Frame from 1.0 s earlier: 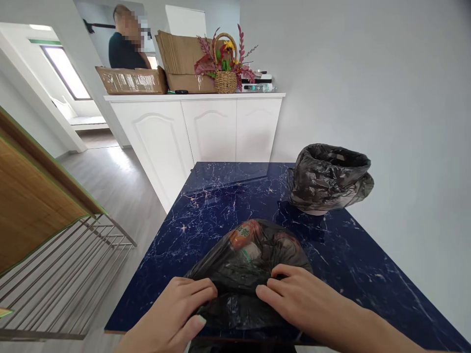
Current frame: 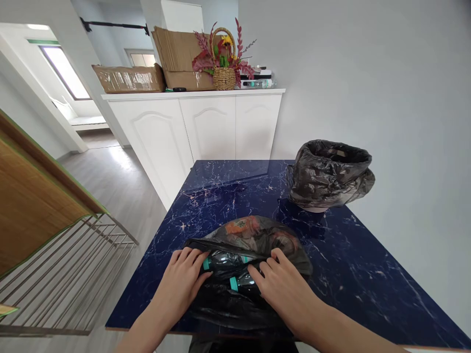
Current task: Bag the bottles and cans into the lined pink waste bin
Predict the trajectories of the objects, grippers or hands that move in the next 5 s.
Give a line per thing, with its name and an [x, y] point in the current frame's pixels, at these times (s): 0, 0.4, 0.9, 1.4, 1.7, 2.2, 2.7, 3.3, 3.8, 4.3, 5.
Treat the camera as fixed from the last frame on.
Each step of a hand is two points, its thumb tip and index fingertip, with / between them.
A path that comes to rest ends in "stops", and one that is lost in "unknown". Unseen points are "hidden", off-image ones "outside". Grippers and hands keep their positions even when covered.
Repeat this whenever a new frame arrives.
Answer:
black plastic bag: [247, 273] [245, 276] [235, 266] [223, 267] [223, 267] [223, 267] [235, 259] [233, 251] [233, 251] [235, 249] [228, 248]
clear bottle with teal cap: [227, 262] [218, 247] [161, 203] [174, 202] stops
clear bottle with teal cap: [247, 283] [247, 283] [246, 277] [256, 258] [249, 243] [162, 233] [160, 218] stops
orange soda can: hidden hidden hidden hidden hidden hidden [236, 235] [234, 230] [215, 256] [147, 245] [151, 244]
left hand: [208, 269]/[211, 256] [194, 253]/[195, 236] [153, 182]/[148, 178] [175, 184]/[166, 177] [184, 216]/[181, 198] [178, 246]/[165, 227] [171, 224]/[155, 214] [168, 234]/[150, 224] [222, 271]/[213, 236] [157, 245]/[139, 237] [161, 242]/[143, 237]
right hand: [277, 311]/[250, 267] [262, 283]/[252, 263] [253, 287]/[253, 262] [249, 271]/[248, 238] [241, 261]/[245, 227] [235, 286]/[219, 270] [259, 253]/[238, 232] [243, 235]/[232, 221] [220, 276]/[213, 238] [260, 241]/[248, 240] [279, 247]/[257, 236]

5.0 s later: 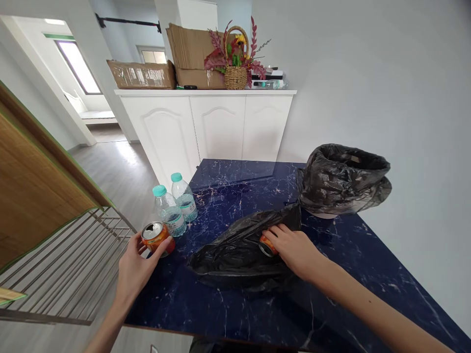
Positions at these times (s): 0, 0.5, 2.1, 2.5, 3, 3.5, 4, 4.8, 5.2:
black plastic bag: [247, 250] [247, 250] [247, 250] [266, 252] [283, 283] [271, 289] [277, 283] [277, 273] [270, 268]
orange soda can: [269, 244] [261, 240] [141, 264] stops
left hand: [169, 239]/[151, 232] [165, 248]/[143, 238] [156, 270]/[116, 259] [211, 278]/[216, 263] [243, 289]/[252, 251] [217, 246]/[228, 243] [235, 224]/[229, 219] [244, 270]/[240, 237] [259, 328]/[272, 281]
right hand: [287, 251]/[265, 238] [262, 253]/[255, 227] [299, 231]/[301, 213] [290, 237]/[292, 241] [332, 242]/[319, 241] [287, 265]/[282, 256] [301, 251]/[307, 256] [312, 253]/[316, 244] [285, 274]/[278, 240]

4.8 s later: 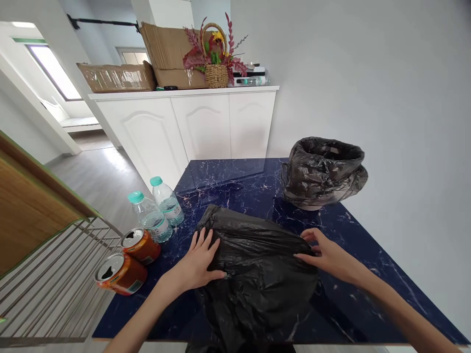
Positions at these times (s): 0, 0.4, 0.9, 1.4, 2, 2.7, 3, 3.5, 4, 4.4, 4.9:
black plastic bag: [254, 275] [245, 271] [243, 275] [251, 259] [254, 248] [246, 250] [250, 249] [242, 249] [250, 249] [244, 255] [277, 288]
left hand: [230, 273]/[227, 239] [244, 331]/[256, 281] [185, 333]/[228, 317] [203, 247]/[211, 249] [265, 247]/[263, 227] [265, 258]/[267, 235] [236, 248]/[237, 228] [201, 267]/[203, 246] [191, 266]/[188, 246] [176, 276]/[175, 258] [248, 294]/[255, 269]
right hand: [296, 249]/[300, 239] [271, 272]/[264, 239] [284, 280]/[272, 250] [303, 269]/[292, 271] [271, 246]/[266, 224] [272, 256]/[267, 234] [274, 256]/[267, 234] [261, 248]/[253, 233] [201, 288]/[201, 272] [207, 279]/[212, 287] unknown

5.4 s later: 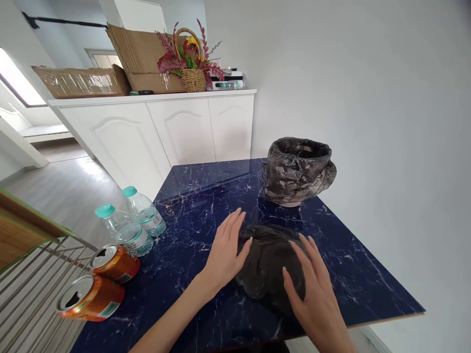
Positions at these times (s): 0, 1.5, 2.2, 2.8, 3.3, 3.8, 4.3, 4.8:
black plastic bag: [269, 265] [271, 271] [261, 268] [267, 268] [276, 263] [322, 240] stops
left hand: [255, 243]/[250, 217] [250, 262]/[250, 252] [256, 269]/[261, 242] [247, 263]/[251, 241] [233, 245]/[237, 242] [234, 246]/[238, 246] [236, 256]/[240, 253] [213, 267]/[217, 262]
right hand: [286, 267]/[291, 240] [294, 263]/[289, 257] [265, 265]/[258, 243] [282, 257]/[281, 243] [294, 250]/[294, 243] [339, 228]/[344, 222] [310, 243]/[310, 225] [301, 253]/[299, 230]

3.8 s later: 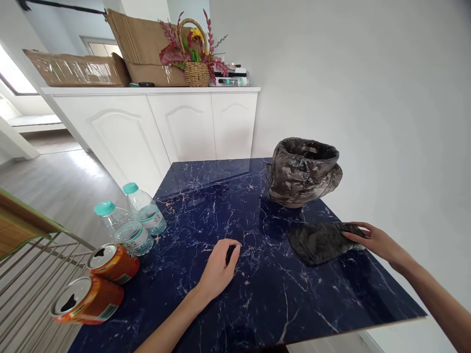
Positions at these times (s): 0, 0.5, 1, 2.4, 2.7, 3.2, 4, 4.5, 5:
left hand: [239, 247]/[242, 246] [241, 257]/[244, 254] [217, 268]/[221, 263] [214, 287]/[218, 286] [213, 284]/[217, 284] [206, 286]/[211, 284] [187, 287]/[191, 287] stops
right hand: [343, 230]/[346, 224] [313, 245]/[313, 226] [306, 256]/[304, 231] [266, 292]/[259, 264] [266, 290]/[260, 262] stops

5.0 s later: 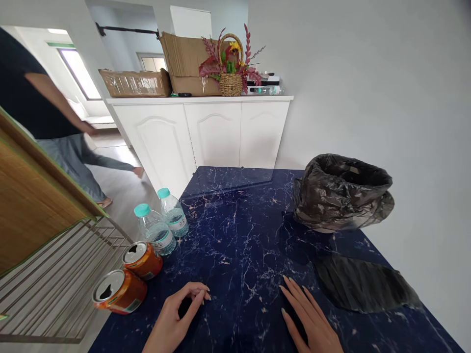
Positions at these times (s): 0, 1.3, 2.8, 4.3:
clear bottle with teal cap: [174, 214] [174, 214] [174, 214] [249, 202]
pink waste bin with black liner: [344, 193] [344, 193] [264, 248] [263, 241]
left hand: [205, 292]/[209, 295] [204, 295]/[209, 296] [204, 298]/[209, 299] [275, 187]/[263, 168]
right hand: [284, 314]/[279, 285] [351, 227]/[350, 213] [296, 262]/[288, 249] [301, 307]/[295, 305]

